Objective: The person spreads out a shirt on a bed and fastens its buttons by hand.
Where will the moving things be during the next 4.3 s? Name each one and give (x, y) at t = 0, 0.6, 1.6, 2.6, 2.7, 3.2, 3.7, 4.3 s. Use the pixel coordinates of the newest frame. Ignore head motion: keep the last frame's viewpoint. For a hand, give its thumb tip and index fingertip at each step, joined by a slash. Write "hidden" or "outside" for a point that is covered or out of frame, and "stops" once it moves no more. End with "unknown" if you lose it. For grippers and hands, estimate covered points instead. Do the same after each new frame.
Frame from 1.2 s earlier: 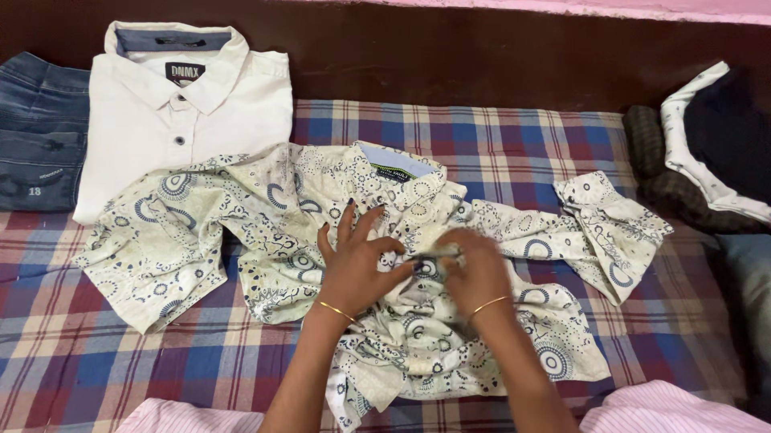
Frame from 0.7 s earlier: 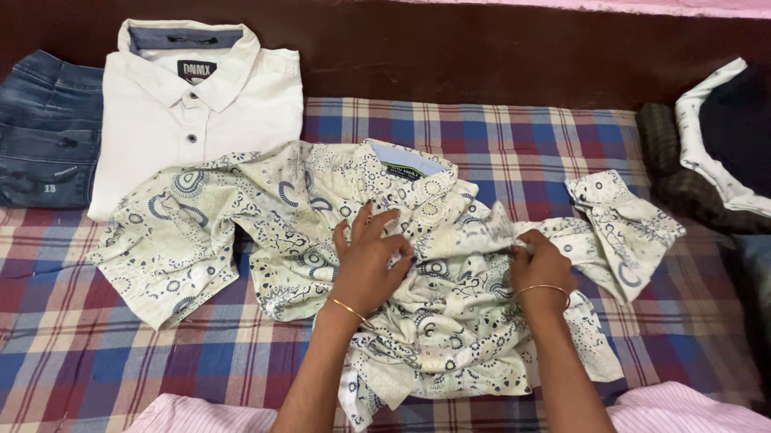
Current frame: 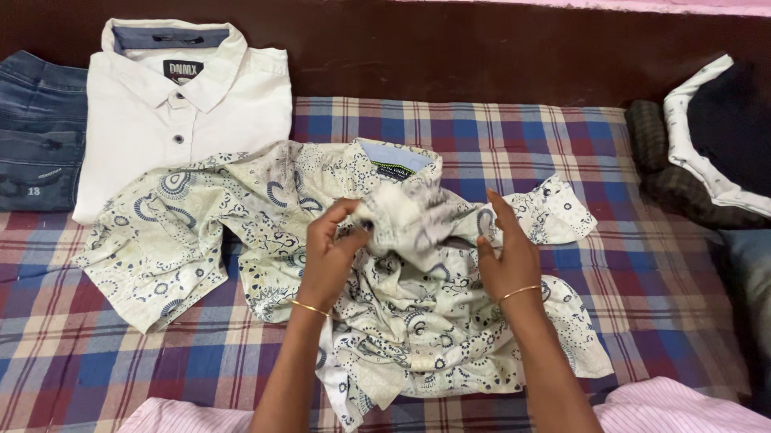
cream paisley-patterned shirt: (379, 271) (381, 272) (366, 272) (319, 266) (321, 261) (433, 256) (439, 221) (491, 178)
left hand: (369, 229)/(376, 211) (393, 244)/(389, 190) (320, 217)/(310, 183) (246, 237)/(226, 240) (250, 233)/(232, 235) (352, 249)/(360, 219) (364, 183)/(374, 182) (369, 197)/(370, 180)
right hand: (475, 239)/(487, 189) (472, 232)/(467, 215) (458, 271)/(467, 253) (388, 310)/(393, 271) (400, 299)/(403, 260) (521, 245)/(552, 193) (498, 221)/(498, 199) (641, 188)/(641, 152)

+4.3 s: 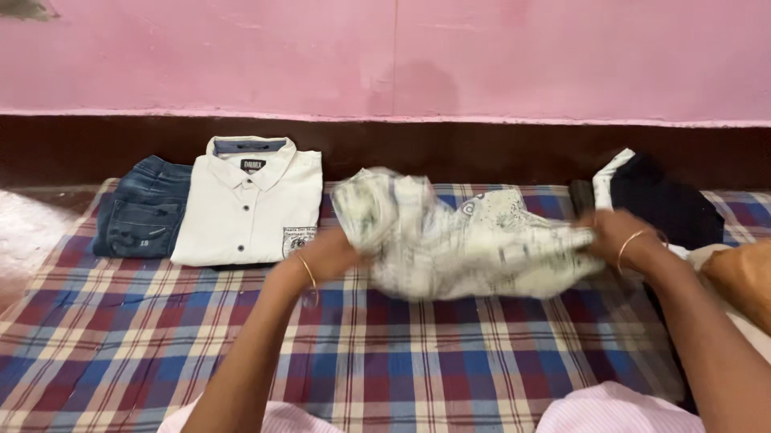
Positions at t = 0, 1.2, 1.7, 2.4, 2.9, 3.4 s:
cream paisley-patterned shirt: (464, 247) (433, 303) (438, 302) (433, 302) (435, 295) (428, 301)
left hand: (378, 257)/(379, 248) (260, 277)/(254, 279) (292, 321)/(276, 278) (291, 298)/(277, 276) (281, 320)/(254, 301) (242, 312)/(232, 294)
right hand: (578, 253)/(574, 228) (387, 391)/(377, 363) (378, 376)/(367, 361) (427, 311)/(443, 280) (351, 373)/(347, 335) (303, 410)/(293, 396)

